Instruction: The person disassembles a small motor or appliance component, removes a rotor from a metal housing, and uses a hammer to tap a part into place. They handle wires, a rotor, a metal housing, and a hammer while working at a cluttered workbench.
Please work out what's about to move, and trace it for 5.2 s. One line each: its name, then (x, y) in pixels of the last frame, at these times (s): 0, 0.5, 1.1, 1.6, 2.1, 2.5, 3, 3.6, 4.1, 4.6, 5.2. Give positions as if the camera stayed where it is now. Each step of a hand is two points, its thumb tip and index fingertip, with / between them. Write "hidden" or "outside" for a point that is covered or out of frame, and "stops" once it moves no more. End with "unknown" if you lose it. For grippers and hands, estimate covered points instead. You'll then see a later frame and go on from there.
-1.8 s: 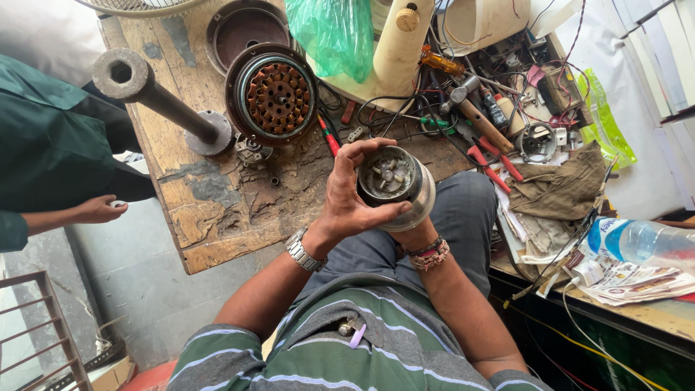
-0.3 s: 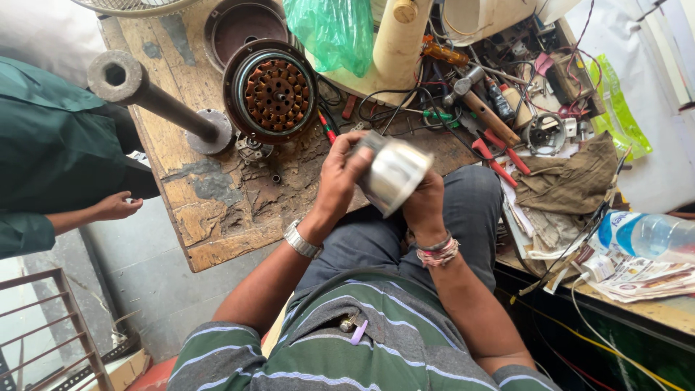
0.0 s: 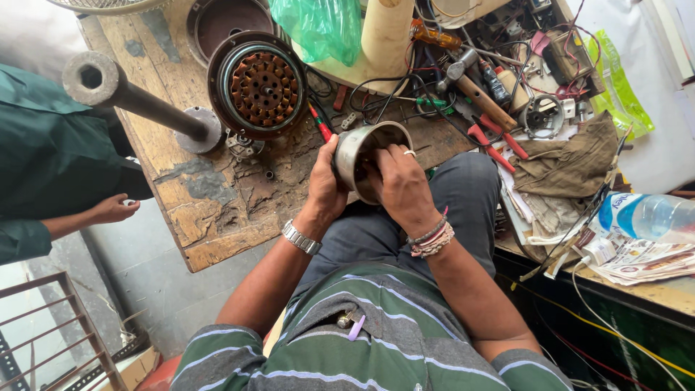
steel mixer jar with black base: (372, 161) (365, 168) (362, 165) (369, 166) (377, 165) (379, 168) (351, 152) (351, 148) (368, 130) (375, 133) (334, 158)
small round grey coupler: hidden hidden hidden hidden hidden hidden hidden hidden hidden (310, 143) (290, 165)
short steel shaft: hidden hidden hidden hidden hidden hidden hidden (394, 162) (381, 166) (391, 166) (396, 161)
left hand: (331, 139)/(350, 139) (339, 150)/(346, 153) (339, 151)/(346, 148) (353, 156)/(349, 161) (363, 160)/(352, 164) (367, 163)/(354, 164) (323, 145)/(329, 135) (313, 146)/(334, 140) (316, 137)/(343, 133) (300, 140)/(310, 136) (287, 177)/(279, 157)
right hand: (375, 171)/(376, 154) (364, 179)/(359, 166) (361, 185)/(359, 170) (371, 163)/(362, 162) (375, 166)/(369, 156) (377, 165)/(370, 158) (397, 144)/(393, 152) (391, 169)/(391, 160) (386, 172)/(384, 164) (394, 174)/(393, 166) (375, 159)/(366, 167)

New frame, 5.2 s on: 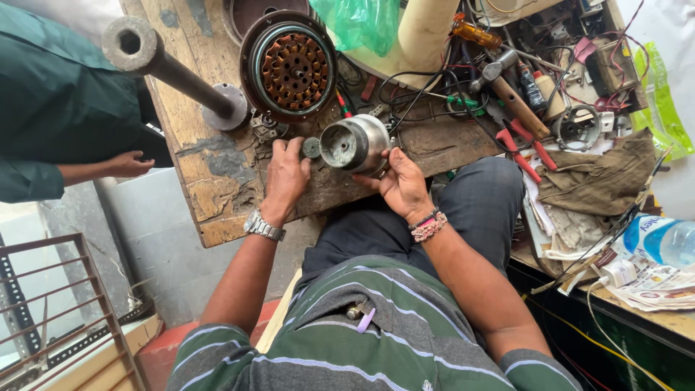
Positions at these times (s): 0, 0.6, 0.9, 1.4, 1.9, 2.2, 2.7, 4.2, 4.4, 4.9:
steel mixer jar with black base: (356, 144) (410, 120) (414, 136) (420, 130) stops
short steel shaft: (420, 153) (425, 148) (397, 181) (398, 181) (406, 161) (403, 152) (401, 155) hidden hidden (398, 148)
small brass bushing: hidden hidden hidden hidden (417, 162) (413, 152) hidden hidden hidden (407, 147)
left hand: (307, 159)/(300, 138) (310, 148)/(304, 132) (362, 148)/(360, 136) (418, 142)/(410, 140) (391, 154)/(393, 155) (397, 155)/(397, 146) (395, 147)/(387, 166) (392, 179)/(384, 187) (397, 165)/(393, 172) (392, 141)/(388, 164)
right hand: (398, 150)/(387, 157) (426, 154)/(427, 150) (405, 181)/(406, 175) (402, 183)/(407, 172) (405, 165)/(412, 152) (411, 160)/(414, 145) (407, 159)/(411, 150) (399, 173)/(406, 175) (405, 161)/(395, 174) (422, 164)/(421, 139)

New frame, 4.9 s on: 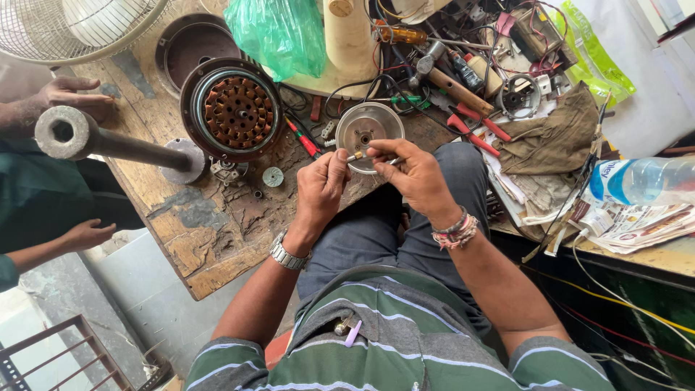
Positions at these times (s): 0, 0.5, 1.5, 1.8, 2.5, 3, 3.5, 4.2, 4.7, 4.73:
short steel shaft: (351, 159) (360, 167) hidden hidden (348, 156) (352, 151) stops
left hand: (343, 153)/(347, 176) (363, 177)/(353, 170) (364, 188)/(354, 191) (359, 165)/(351, 168) (350, 163)/(342, 151) (348, 148)/(349, 164) (346, 150)/(347, 145) (349, 153)/(347, 142) (348, 155)/(344, 148) (349, 156)/(344, 148)
right hand: (377, 168)/(370, 145) (382, 172)/(363, 161) (367, 174)/(361, 193) (378, 159)/(362, 171) (361, 151)/(358, 161) (364, 148)/(359, 157) (367, 153)/(360, 138) (366, 147)/(359, 140) (362, 148)/(358, 140) (361, 149)/(357, 141)

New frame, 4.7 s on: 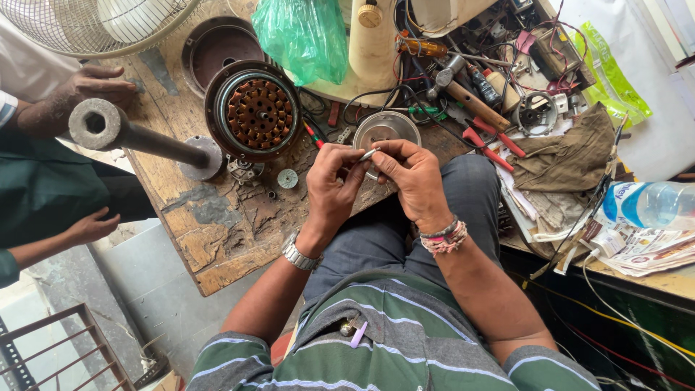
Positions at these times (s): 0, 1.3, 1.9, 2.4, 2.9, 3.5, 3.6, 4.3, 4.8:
steel mixer jar with black base: (387, 142) (387, 142) (387, 142) (398, 132) (422, 134) (410, 135) (408, 134) (368, 162) (331, 153)
small round grey coupler: (288, 178) (288, 178) (288, 178) (286, 177) (295, 164) (303, 164) (305, 166) stops
short steel shaft: (368, 154) (331, 208) (319, 210) stops
left hand: (366, 162)/(362, 154) (326, 207)/(319, 211) (319, 197)/(310, 197) (297, 188)/(271, 163) (270, 159)/(296, 163) (304, 167)/(300, 167) (312, 173)/(302, 173) (324, 139)/(361, 133) (281, 136)/(300, 112)
right hand: (378, 156)/(374, 148) (347, 204)/(344, 200) (382, 190)/(396, 153) (401, 171)/(404, 162) (436, 155)/(412, 163) (446, 148)/(408, 156) (444, 148)/(405, 156) (380, 196)/(381, 185) (363, 202)/(381, 165)

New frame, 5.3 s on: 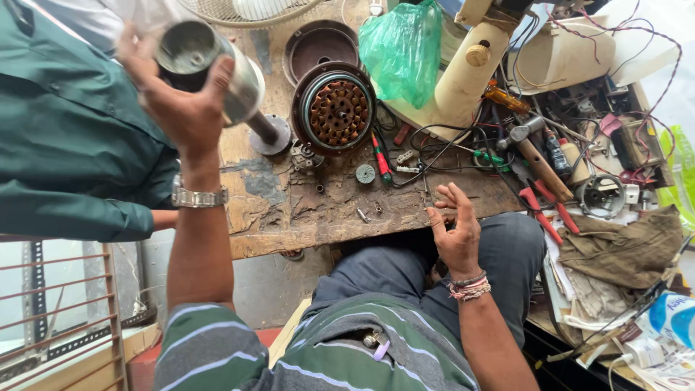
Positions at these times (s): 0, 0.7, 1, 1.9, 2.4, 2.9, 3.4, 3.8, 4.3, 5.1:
steel mixer jar with black base: (212, 71) (230, 83) (205, 82) (220, 180) (245, 174) (257, 177) (251, 177) (249, 173) (253, 174) (266, 173)
metal pipe stand with flanged base: (254, 117) (273, 116) (260, 119) (270, 190) (291, 189) (304, 190) (302, 188) (300, 187) (303, 187) hidden
left hand: (230, 61)/(137, 23) (277, 117)/(253, 96) (265, 109)/(266, 99) (274, 179)/(271, 169) (288, 182)/(285, 171) (294, 184)/(291, 172) (292, 181)/(289, 167) (292, 181)/(288, 167) (292, 184)/(288, 169) (304, 187)/(299, 172)
right hand: (429, 208)/(451, 180) (440, 212)/(446, 196) (438, 210)/(439, 203) (432, 207)/(433, 200) (423, 205)/(424, 199) (421, 202)/(424, 195) (428, 199)/(431, 191) (426, 197)/(429, 191) (423, 198)/(425, 190) (389, 202)/(390, 192)

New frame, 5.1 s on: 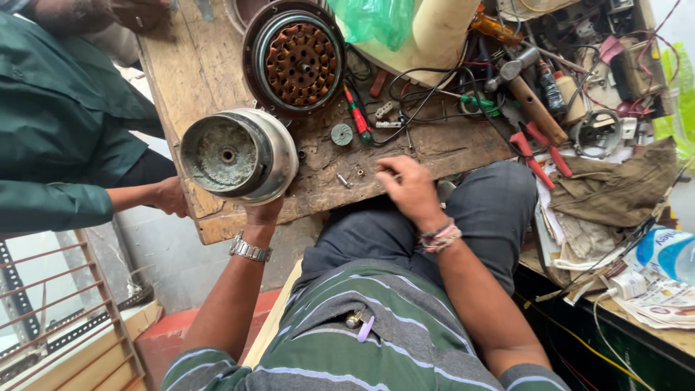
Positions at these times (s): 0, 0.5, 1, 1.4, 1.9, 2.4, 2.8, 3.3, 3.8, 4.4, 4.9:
steel mixer jar with black base: (239, 155) (241, 156) (241, 156) (241, 156) (241, 156) (241, 156) (241, 156) (241, 156) (241, 156) (241, 156) (252, 151)
short steel shaft: (342, 180) (341, 177) (356, 177) (460, 147) (457, 138) (454, 129) (448, 130) (449, 129) (452, 142) (451, 148) hidden
small brass bushing: (361, 173) (359, 164) (429, 143) hidden hidden hidden hidden hidden hidden hidden hidden
left hand: (285, 163)/(277, 147) (331, 189)/(337, 172) (352, 178)/(352, 175) (452, 147)/(452, 144) (422, 157)/(411, 150) (416, 151)/(409, 150) (443, 125)/(444, 114) (439, 154)/(437, 136) (441, 150)/(439, 139) (436, 156)/(443, 132) (290, 188)/(283, 183)
right hand: (379, 173)/(379, 162) (365, 168)/(367, 160) (451, 141)/(472, 121) (477, 134)/(493, 121) (480, 129)/(486, 122) (462, 139)/(471, 126) (460, 142)/(467, 133) (457, 146)/(464, 125) (459, 147)/(462, 140) (459, 152)/(467, 141) (438, 142)/(445, 134)

